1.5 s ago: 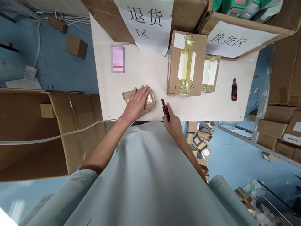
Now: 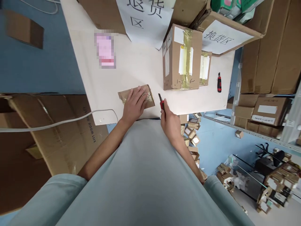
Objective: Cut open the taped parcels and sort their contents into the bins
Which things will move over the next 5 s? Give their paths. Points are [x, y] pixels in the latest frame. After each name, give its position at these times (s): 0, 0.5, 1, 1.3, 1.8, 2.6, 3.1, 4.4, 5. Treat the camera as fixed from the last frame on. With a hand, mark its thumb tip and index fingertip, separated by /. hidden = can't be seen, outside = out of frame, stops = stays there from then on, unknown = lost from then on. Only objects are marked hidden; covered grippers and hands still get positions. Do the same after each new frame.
small taped cardboard parcel: [137, 99] [127, 102] [141, 100] [142, 100] [142, 100] [142, 100] [139, 102] [144, 99] [144, 100]
red and black utility knife: [162, 104] [154, 100] [161, 104] [144, 106] [134, 103] [165, 100] [162, 101] [150, 111] [135, 115]
left hand: [146, 101]/[149, 93] [121, 110]/[117, 100] [126, 105]/[123, 97] [128, 105]/[127, 100] [128, 106]/[127, 99] [128, 105]/[126, 99] [156, 110]/[154, 92] [134, 98]/[132, 94] [133, 99]/[133, 94]
right hand: [163, 112]/[164, 99] [151, 95]/[152, 98] [160, 102]/[161, 103] [147, 109]/[145, 104] [139, 104]/[137, 102] [173, 101]/[168, 99] [166, 103]/[162, 100] [148, 115]/[148, 104] [135, 119]/[138, 108]

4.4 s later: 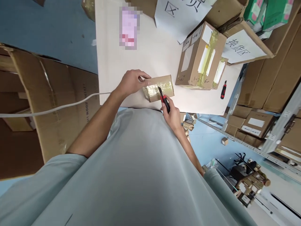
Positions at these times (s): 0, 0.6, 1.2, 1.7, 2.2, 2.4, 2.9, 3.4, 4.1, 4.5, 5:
small taped cardboard parcel: [159, 89] [158, 89] [158, 89] [159, 92] [159, 91] [161, 92] [165, 91] [162, 89] [160, 88] [160, 90] [156, 91]
red and black utility knife: [165, 100] [150, 101] [148, 95] [150, 102] [150, 101] [150, 103] [184, 99] [179, 94] [176, 89] [178, 94] [179, 96]
left hand: [152, 84]/[150, 80] [151, 85]/[151, 81] [151, 85]/[150, 80] [150, 86]/[151, 83] [149, 86]/[150, 83] [151, 87]/[151, 84] [171, 91]/[171, 84] [174, 90]/[174, 86] [173, 91]/[173, 88] [169, 90]/[170, 89] [163, 104]/[161, 87]
right hand: [164, 104]/[163, 94] [151, 105]/[153, 95] [152, 107]/[154, 93] [151, 110]/[153, 100] [149, 112]/[150, 103] [150, 115]/[146, 105] [184, 104]/[185, 94] [179, 99]/[179, 88] [178, 99]/[178, 88] [179, 103]/[178, 94] [178, 101]/[179, 94]

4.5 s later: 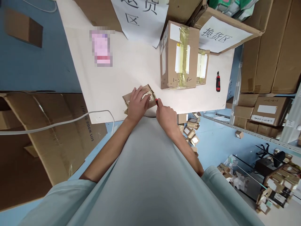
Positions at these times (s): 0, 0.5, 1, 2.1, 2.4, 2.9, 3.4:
small taped cardboard parcel: [140, 100] [136, 102] [131, 105] [137, 93] [136, 92] [135, 87] [135, 90]
red and black utility knife: [157, 101] [167, 100] [168, 107] stops
left hand: [149, 97]/[152, 95] [146, 113]/[141, 97] [133, 117]/[129, 103] [129, 101]/[124, 98] [127, 102]/[120, 96] [129, 100]/[137, 97] [123, 101]/[122, 89]
right hand: [160, 109]/[160, 99] [168, 104]/[169, 97] [146, 99]/[145, 101] [150, 95]/[149, 97] [150, 94]/[147, 84] [148, 72]/[147, 66] [150, 78]/[151, 77]

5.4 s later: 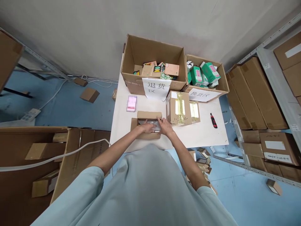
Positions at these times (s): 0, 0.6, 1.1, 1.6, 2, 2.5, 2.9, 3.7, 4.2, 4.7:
green and yellow paperback book: hidden hidden [150, 118] [196, 129] [196, 135] [186, 137] [186, 134] [185, 136] [183, 134] [189, 130]
translucent white plastic wrap: hidden [153, 126] [174, 132] [194, 138] [210, 143] [197, 138] [194, 135] [193, 138] [191, 137] [203, 131]
right hand: [158, 134]/[157, 116] [159, 134]/[158, 117] [163, 132]/[170, 118] [194, 131]/[183, 129] [210, 142]/[207, 142] [198, 135]/[196, 136] [183, 135]/[181, 135] [193, 142]/[194, 136] [194, 139]/[192, 137] [208, 134]/[205, 133]

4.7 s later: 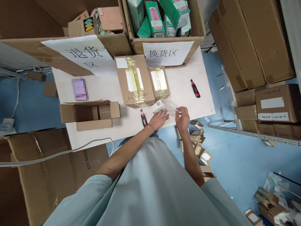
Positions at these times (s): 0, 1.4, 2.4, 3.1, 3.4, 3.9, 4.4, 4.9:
green and yellow paperback book: [159, 110] [119, 127] [159, 114] [162, 112] [161, 114] [160, 112] [125, 98] hidden
translucent white plastic wrap: [171, 108] [92, 116] [100, 112] stops
left hand: [163, 120]/[169, 117] [76, 119]/[80, 117] [138, 119]/[142, 116] [152, 122]/[154, 117] [154, 120]/[158, 114] [148, 122]/[154, 116] [117, 105]/[125, 104] unknown
right hand: [177, 111]/[175, 109] [73, 118]/[86, 109] [152, 122]/[155, 117] [161, 121]/[159, 115] [163, 119]/[163, 114] [163, 119]/[160, 114] [133, 88]/[124, 68] unknown

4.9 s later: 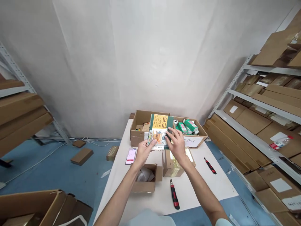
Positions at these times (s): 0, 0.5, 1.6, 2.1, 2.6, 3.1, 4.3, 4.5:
green and yellow paperback book: [160, 131] [158, 132] [176, 139] [177, 133] [176, 136] [171, 134] [162, 123] [162, 123]
left hand: [158, 139]/[158, 139] [157, 145]/[153, 135] [174, 144]/[168, 139] [171, 138]/[166, 134] [169, 133]/[162, 133] [163, 134]/[163, 133] [155, 124]/[150, 118] [138, 142]/[135, 142]
right hand: [165, 137]/[163, 132] [161, 135]/[161, 137] [180, 138]/[177, 140] [182, 136]/[178, 134] [182, 135]/[179, 130] [181, 135]/[177, 133] [167, 129]/[167, 123] [161, 158]/[160, 158]

